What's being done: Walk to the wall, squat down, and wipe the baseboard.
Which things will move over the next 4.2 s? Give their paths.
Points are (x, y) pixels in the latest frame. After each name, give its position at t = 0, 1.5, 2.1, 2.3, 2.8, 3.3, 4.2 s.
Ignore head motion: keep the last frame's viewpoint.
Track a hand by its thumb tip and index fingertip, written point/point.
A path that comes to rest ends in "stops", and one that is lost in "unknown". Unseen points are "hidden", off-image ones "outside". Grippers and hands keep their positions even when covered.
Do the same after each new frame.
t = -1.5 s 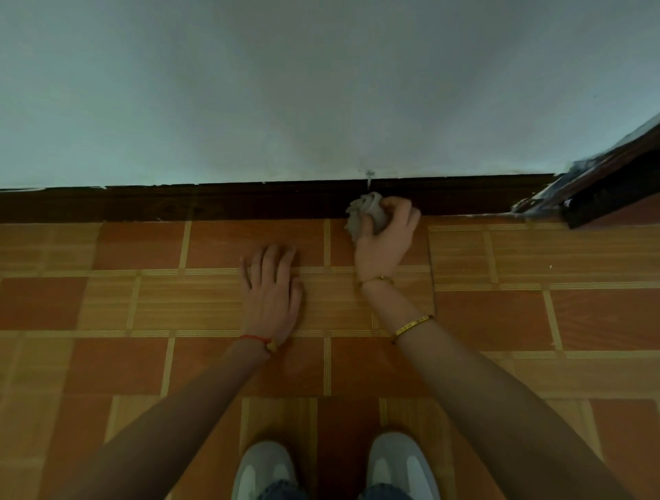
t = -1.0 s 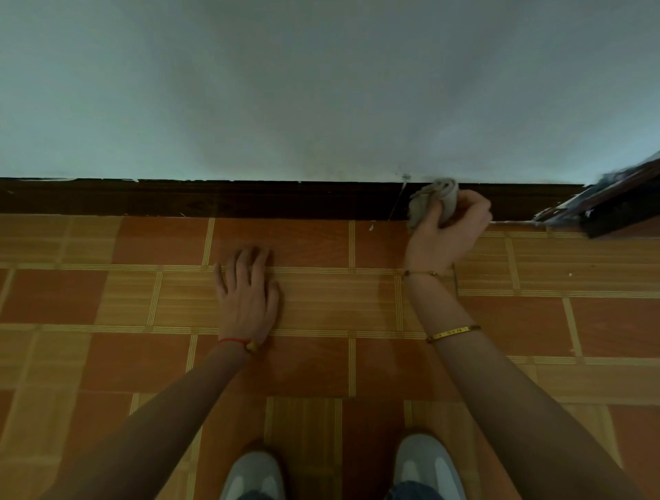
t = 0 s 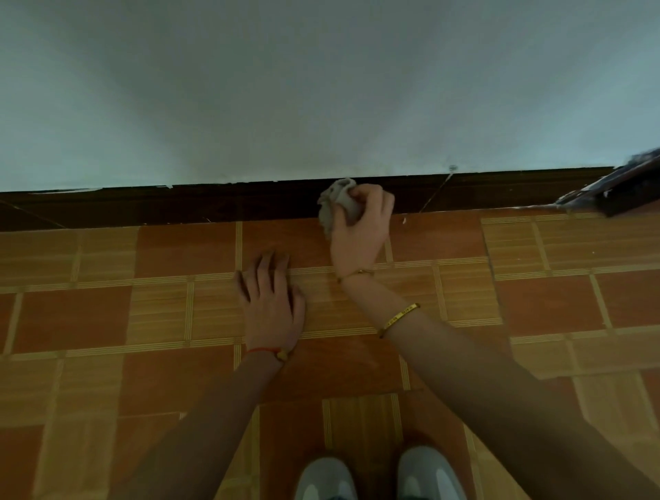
grey cleaning cloth: (339, 204) (364, 226) (407, 227) (457, 223) (461, 225) (525, 217) (402, 224)
left hand: (294, 287)/(282, 259) (295, 286)/(282, 258) (347, 280)/(341, 252) (353, 277)/(345, 249) (357, 275)/(351, 249) (341, 278)/(334, 252) (254, 287)/(242, 261)
right hand: (342, 205)/(352, 196) (374, 237)/(369, 219) (418, 238)/(414, 221) (471, 235)/(468, 216) (475, 237)/(470, 223) (533, 235)/(544, 213) (412, 235)/(414, 218)

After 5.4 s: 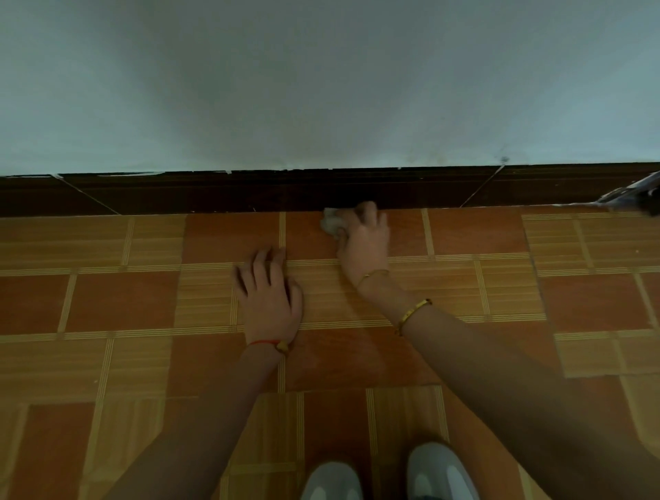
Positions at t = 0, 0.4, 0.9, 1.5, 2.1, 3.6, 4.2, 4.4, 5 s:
grey cleaning cloth: (335, 221) (369, 201) (368, 193) (292, 200) (298, 192) (382, 198) (426, 194) (453, 194) (418, 210)
left hand: (288, 279)/(278, 254) (289, 279)/(279, 255) (289, 279)/(279, 253) (290, 279)/(278, 252) (290, 279)/(279, 252) (321, 275)/(310, 249) (352, 272)/(345, 246) stops
right hand: (348, 235)/(342, 215) (367, 206)/(382, 198) (371, 201)/(384, 189) (293, 205)/(305, 199) (300, 197)/(310, 188) (385, 200)/(393, 190) (430, 199)/(441, 185) (456, 199)/(466, 185) (426, 220)/(428, 202)

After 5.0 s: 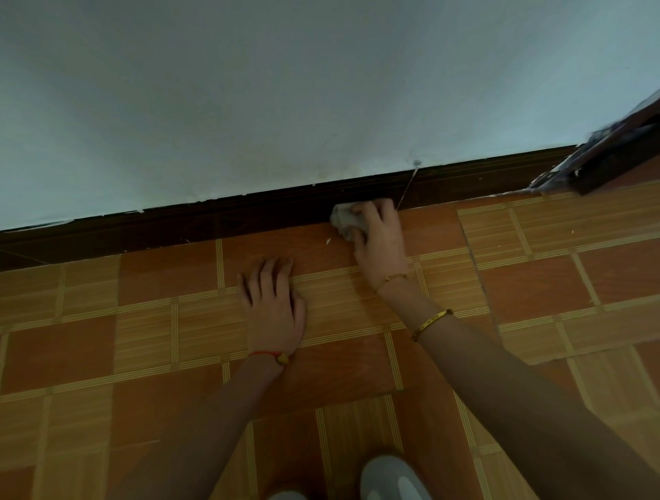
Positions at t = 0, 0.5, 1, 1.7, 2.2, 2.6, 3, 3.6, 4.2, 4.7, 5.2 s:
grey cleaning cloth: (349, 220) (401, 218) (397, 227) (418, 226) (431, 224) (525, 204) (463, 214) (445, 216) (354, 231) (345, 231) (321, 233)
left hand: (293, 290)/(286, 264) (293, 289)/(286, 264) (301, 291)/(291, 265) (343, 275)/(336, 245) (365, 270)/(355, 247) (368, 275)/(359, 250) (356, 277)/(347, 252) (292, 284)/(283, 260) (240, 297)/(232, 274) (243, 304)/(232, 277) (225, 314)/(212, 285)
right hand: (358, 228)/(357, 210) (413, 223)/(414, 212) (414, 228)/(407, 217) (434, 229)/(426, 215) (449, 234)/(440, 219) (541, 216)/(543, 195) (479, 225)/(475, 205) (456, 227)/(460, 203) (370, 236)/(367, 217) (360, 238)/(357, 218) (330, 235)/(330, 218)

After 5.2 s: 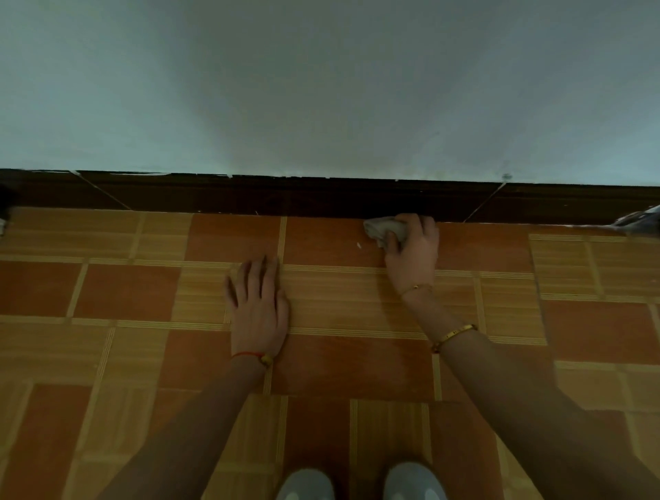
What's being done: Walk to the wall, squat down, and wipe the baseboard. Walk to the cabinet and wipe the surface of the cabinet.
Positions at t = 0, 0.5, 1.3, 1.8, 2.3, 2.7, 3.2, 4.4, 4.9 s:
grey cleaning cloth: (385, 231) (291, 232) (364, 201) (307, 199) (367, 203) (371, 202) (473, 218) (410, 247) outside
left hand: (279, 290)/(271, 260) (277, 291)/(271, 261) (278, 292)/(272, 261) (278, 292)/(272, 262) (278, 292)/(273, 261) (278, 292)/(272, 261) (287, 288)/(279, 265) (321, 298)/(317, 277) unknown
right hand: (394, 235)/(397, 218) (306, 238)/(301, 222) (371, 202)/(385, 199) (311, 203)/(321, 196) (373, 202)/(390, 190) (373, 205)/(386, 192) (475, 223)/(494, 207) (422, 254)/(416, 236) outside

